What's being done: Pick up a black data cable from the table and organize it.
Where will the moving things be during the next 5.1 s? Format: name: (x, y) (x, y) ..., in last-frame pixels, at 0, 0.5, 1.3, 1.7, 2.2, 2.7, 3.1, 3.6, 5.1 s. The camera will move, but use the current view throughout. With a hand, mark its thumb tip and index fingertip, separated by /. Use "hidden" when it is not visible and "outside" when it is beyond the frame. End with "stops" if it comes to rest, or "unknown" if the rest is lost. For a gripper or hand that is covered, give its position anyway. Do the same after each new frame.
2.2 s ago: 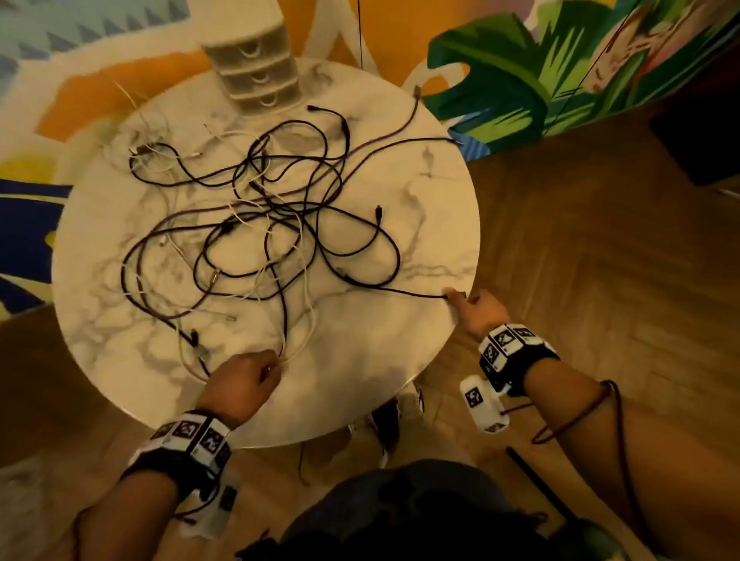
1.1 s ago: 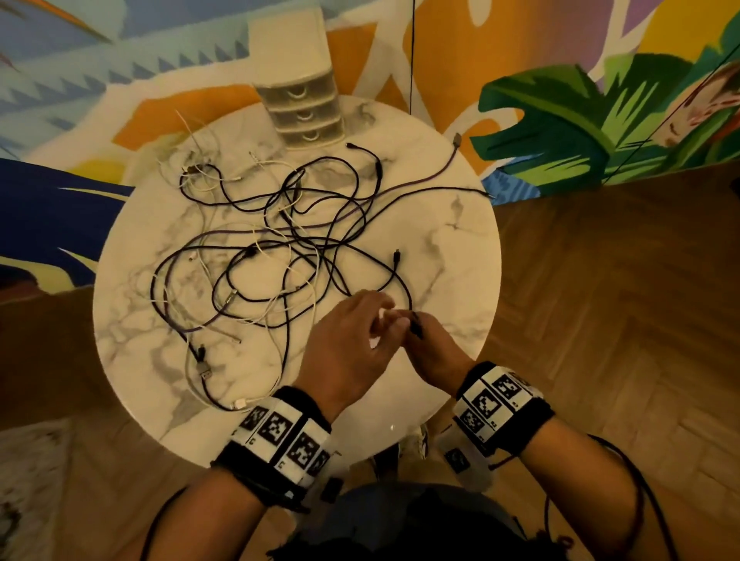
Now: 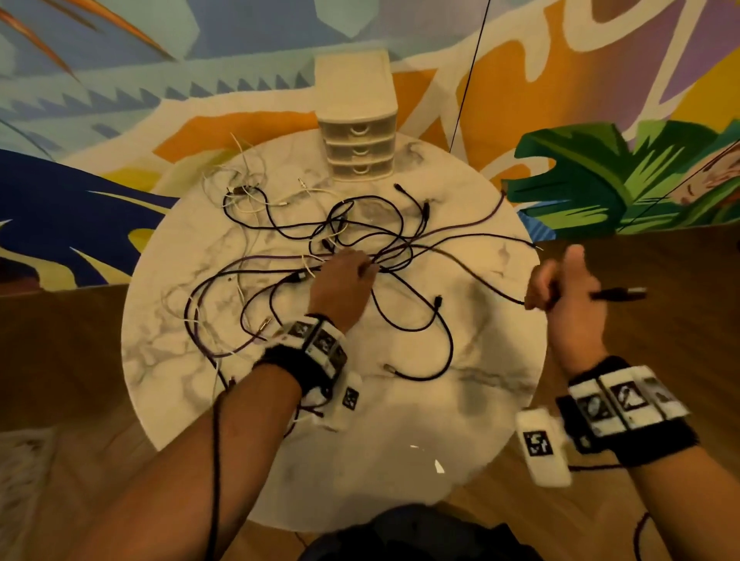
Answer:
black data cable: (462, 266) (416, 350) (433, 341) (497, 291) (526, 293) (519, 333) (617, 359) (706, 374) outside
left hand: (375, 263)/(369, 271) (398, 359)/(397, 362) (409, 354)/(405, 355) (344, 346)/(342, 337) (507, 365)/(490, 339) (382, 323)/(388, 353) (494, 427)/(469, 433) (667, 410)/(649, 409) outside
right hand: (573, 247)/(540, 298) (450, 308)/(425, 337) (458, 294)/(437, 331) (553, 233)/(529, 277) (566, 235)/(538, 282) (581, 295)/(536, 334) (688, 308)/(646, 334) (716, 334)/(652, 367) (688, 368)/(674, 363)

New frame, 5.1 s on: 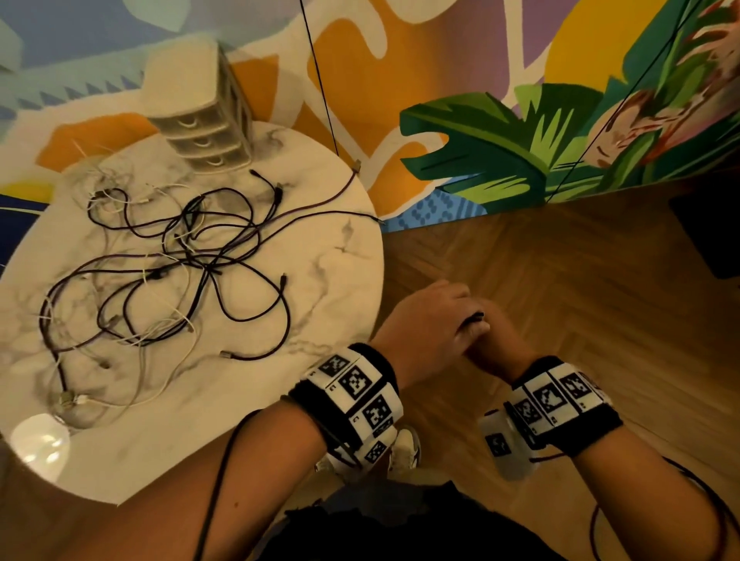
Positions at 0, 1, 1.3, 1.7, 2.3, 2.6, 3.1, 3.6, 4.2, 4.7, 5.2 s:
black data cable: (474, 320) (347, 340) (306, 309) (314, 312) (327, 253) (296, 273) (340, 247) (228, 270) (168, 329) (187, 316) (246, 302)
black data cable: (139, 271) (129, 269) (190, 293) (217, 233) (231, 275) (249, 307) (257, 250) (264, 285) (243, 270) (269, 255) (286, 247)
left hand: (484, 320)/(477, 316) (277, 364)/(269, 361) (284, 350)/(291, 356) (210, 251)/(223, 257) (159, 359)/(173, 332) (232, 316)/(227, 281) (164, 298)/(165, 316) (158, 345)/(167, 339) (145, 355)/(153, 363) (129, 329)/(131, 323) (218, 326)/(220, 298)
right hand: (438, 319)/(431, 316) (323, 311)/(319, 345) (278, 295)/(281, 324) (285, 295)/(276, 304) (307, 228)/(306, 261) (268, 256)/(289, 294) (309, 218)/(323, 202) (200, 256)/(209, 278) (146, 316)/(149, 311) (181, 318)/(181, 335) (223, 301)/(234, 308)

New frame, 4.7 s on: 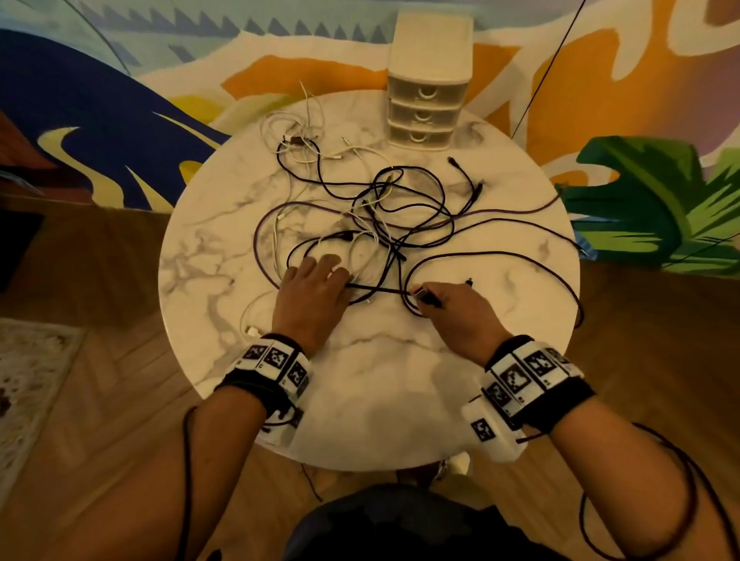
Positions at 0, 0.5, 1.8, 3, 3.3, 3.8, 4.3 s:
black data cable: (430, 300) (503, 306) (624, 305) (704, 322) outside outside outside
black data cable: (474, 253) (523, 256) (655, 292) (604, 288) (733, 297) outside outside
left hand: (350, 290)/(342, 283) (457, 320)/(455, 289) (642, 302)/(644, 281) (527, 299)/(511, 310) (678, 327)/(659, 355) outside outside
right hand: (419, 299)/(420, 317) (483, 299)/(477, 307) (572, 293)/(550, 309) outside/(713, 271) outside outside (681, 393)/(670, 415)

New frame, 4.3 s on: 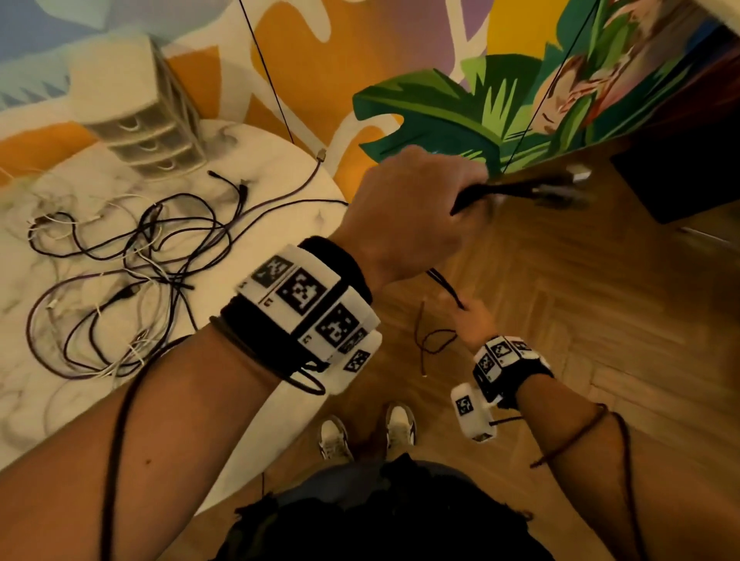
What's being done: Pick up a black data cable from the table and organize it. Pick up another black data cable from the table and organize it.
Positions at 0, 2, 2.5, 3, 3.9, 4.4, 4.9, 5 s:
black data cable: (443, 285) (395, 322) (393, 331) (373, 304) (322, 297) (251, 289) (298, 252) (305, 255)
black data cable: (443, 285) (395, 322) (393, 331) (373, 304) (322, 297) (251, 289) (298, 252) (305, 255)
black data cable: (153, 245) (153, 245) (153, 245) (157, 248) (196, 293) (193, 293) (203, 245) (204, 232)
left hand: (501, 186)/(468, 210) (428, 259)/(426, 247) (415, 264)/(406, 263) (273, 308)/(262, 294) (169, 298)/(174, 296) (215, 304)/(211, 311) (101, 265)/(115, 266) (83, 249)/(101, 248)
right hand: (444, 295)/(442, 317) (377, 287)/(379, 272) (398, 294)/(382, 275) (359, 282)/(338, 274) (311, 244)/(286, 272) (219, 287)/(218, 314) (276, 201)/(283, 243) (291, 195)/(293, 233)

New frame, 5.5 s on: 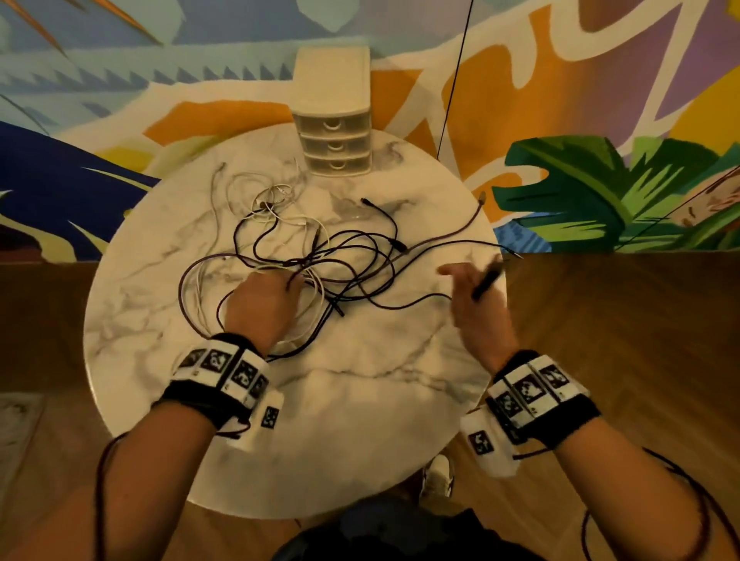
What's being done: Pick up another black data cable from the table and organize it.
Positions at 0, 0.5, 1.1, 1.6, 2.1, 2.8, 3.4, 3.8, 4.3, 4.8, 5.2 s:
black data cable: (481, 289) (394, 292) (441, 301) (452, 319) (397, 275) (394, 282) (444, 255) (506, 302) (562, 381) (615, 381) (613, 377)
black data cable: (481, 289) (394, 292) (441, 301) (452, 319) (397, 275) (394, 282) (444, 255) (506, 302) (562, 381) (615, 381) (613, 377)
black data cable: (353, 283) (353, 302) (365, 301) (384, 277) (344, 282) (348, 285) (383, 275) (451, 312) (554, 374) (665, 416) (675, 395)
left hand: (299, 276)/(292, 292) (354, 317)/(352, 302) (301, 301)/(303, 297) (295, 296)/(299, 293) (323, 288)/(322, 294) (307, 280)/(309, 278) (321, 319)/(328, 317) (407, 315)/(406, 315) (497, 318)/(488, 314) (632, 355)/(620, 355) (664, 390)/(627, 365)
right hand: (454, 265)/(434, 272) (367, 289)/(354, 314) (416, 282)/(391, 298) (460, 257)/(434, 269) (366, 257)/(350, 254) (374, 276)/(385, 303) (418, 248)/(420, 276) (478, 288)/(483, 310) (538, 364)/(531, 393) (568, 359)/(573, 378) (560, 361)/(558, 369)

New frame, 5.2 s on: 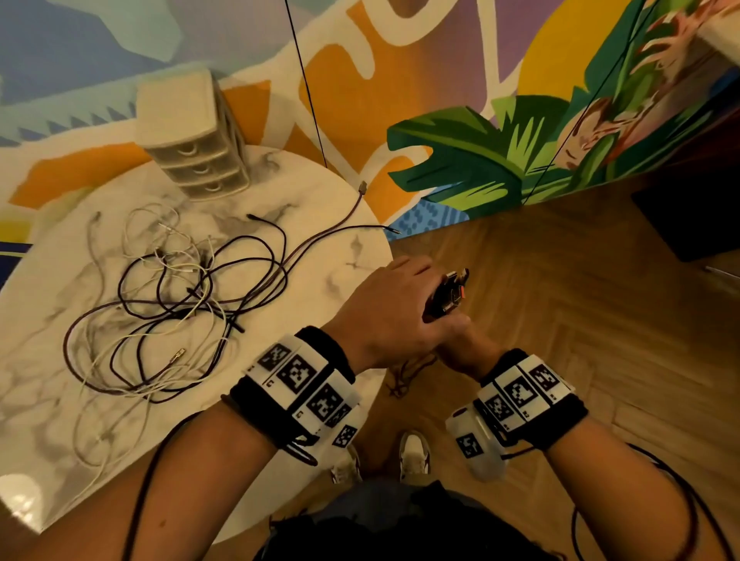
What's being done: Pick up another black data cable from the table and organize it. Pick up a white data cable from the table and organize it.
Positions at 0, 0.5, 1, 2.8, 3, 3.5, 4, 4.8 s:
black data cable: (437, 315) (426, 319) (452, 305) (436, 358) (421, 367) (370, 336) (314, 353) (237, 379)
black data cable: (437, 315) (426, 319) (452, 305) (436, 358) (421, 367) (370, 336) (314, 353) (237, 379)
black data cable: (437, 315) (426, 319) (452, 305) (436, 358) (421, 367) (370, 336) (314, 353) (237, 379)
white data cable: (125, 368) (125, 368) (125, 368) (125, 368) (125, 368) (125, 368) (144, 412) (189, 373)
left hand: (464, 313)/(440, 301) (462, 232)/(445, 268) (512, 195)/(489, 199) (465, 302)/(450, 298) (457, 305)/(442, 298) (215, 394)/(209, 390) (151, 448)/(151, 450) (173, 351)/(178, 363)
right hand: (405, 314)/(397, 321) (400, 315)/(422, 336) (446, 320)/(451, 350) (398, 335)/(410, 315) (391, 327)/(382, 302) (352, 312)/(331, 317) (294, 345)/(280, 369) (219, 389)/(212, 401)

